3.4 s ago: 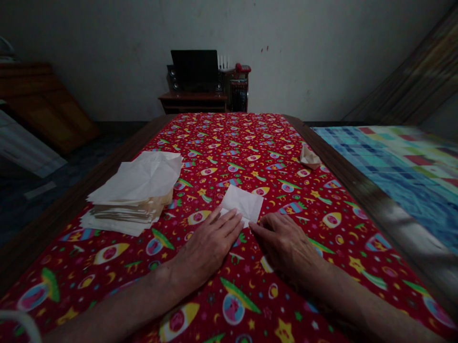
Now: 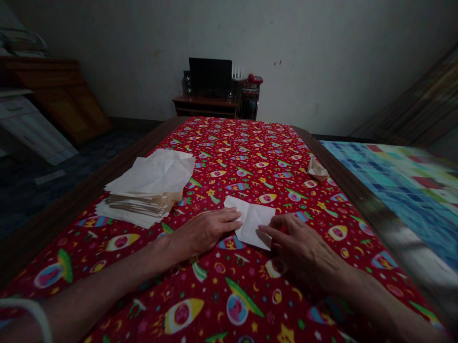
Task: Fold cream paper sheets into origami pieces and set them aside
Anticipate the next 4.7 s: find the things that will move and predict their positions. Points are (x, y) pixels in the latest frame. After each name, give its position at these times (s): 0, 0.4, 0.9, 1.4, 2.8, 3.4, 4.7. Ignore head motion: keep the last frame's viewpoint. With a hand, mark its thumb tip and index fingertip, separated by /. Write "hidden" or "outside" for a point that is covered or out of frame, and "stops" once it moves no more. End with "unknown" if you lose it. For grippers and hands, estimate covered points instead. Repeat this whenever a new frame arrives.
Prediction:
white folded paper sheet: (250, 221) (245, 218) (240, 215) (241, 215) (246, 216) (248, 214) (246, 218)
left hand: (228, 228)/(243, 225) (219, 232)/(243, 227) (219, 236)/(243, 226) (221, 237)/(244, 227) (224, 246)/(248, 235) (229, 239)/(251, 225) (239, 218)/(245, 198)
right hand: (276, 241)/(259, 230) (262, 239)/(255, 242) (248, 220)/(252, 225) (249, 219)/(254, 224) (272, 251)/(259, 233) (258, 254)/(243, 237) (260, 223)/(268, 218)

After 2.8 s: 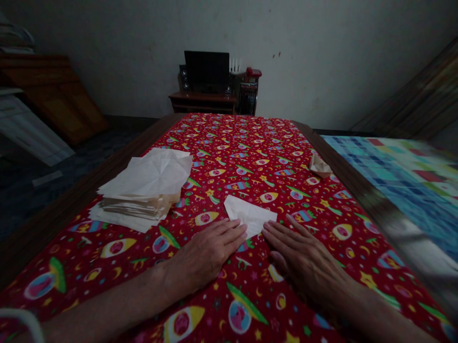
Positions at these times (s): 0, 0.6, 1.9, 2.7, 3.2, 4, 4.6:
left hand: (226, 248)/(250, 236) (231, 241)/(253, 226) (240, 218)/(247, 197) (238, 209)/(238, 201) (238, 209)/(237, 208) (237, 210)/(238, 212) (228, 225)/(246, 216)
right hand: (276, 253)/(262, 234) (261, 256)/(245, 239) (262, 223)/(270, 218) (267, 221)/(272, 224) (267, 221)/(268, 221) (265, 228)/(264, 230) (264, 241)/(262, 236)

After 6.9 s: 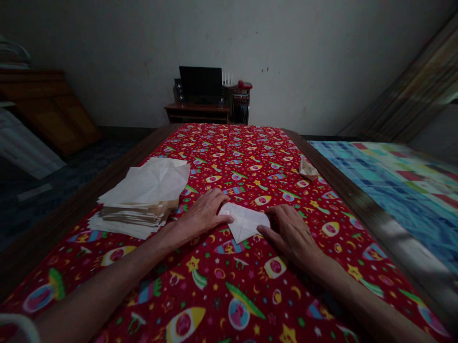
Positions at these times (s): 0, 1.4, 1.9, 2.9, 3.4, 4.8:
white folded paper sheet: (243, 220) (245, 209) (245, 219) stops
left hand: (231, 218)/(228, 204) (227, 208)/(230, 211) (229, 231)/(231, 233) (226, 217)/(219, 224) (234, 225)/(245, 218) (204, 238)/(226, 225)
right hand: (262, 228)/(268, 220) (269, 216)/(263, 215) (266, 230)/(259, 231) (263, 217)/(269, 224) (262, 218)/(269, 224) (277, 239)/(262, 226)

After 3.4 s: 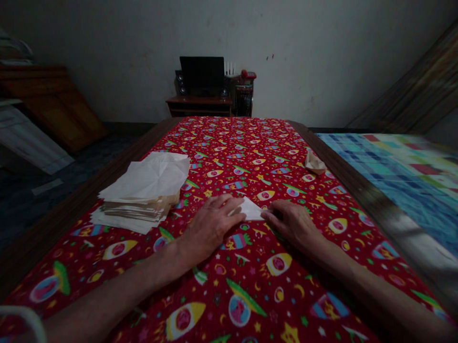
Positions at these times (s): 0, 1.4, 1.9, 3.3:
white folded paper sheet: (248, 211) (246, 212) (246, 211) (235, 200)
left hand: (235, 221)/(246, 214) (205, 233)/(227, 220) (209, 227)/(226, 221) (236, 209)/(236, 207)
right hand: (265, 213)/(272, 219) (280, 235)/(265, 221) (279, 230)/(271, 223) (251, 215)/(249, 219)

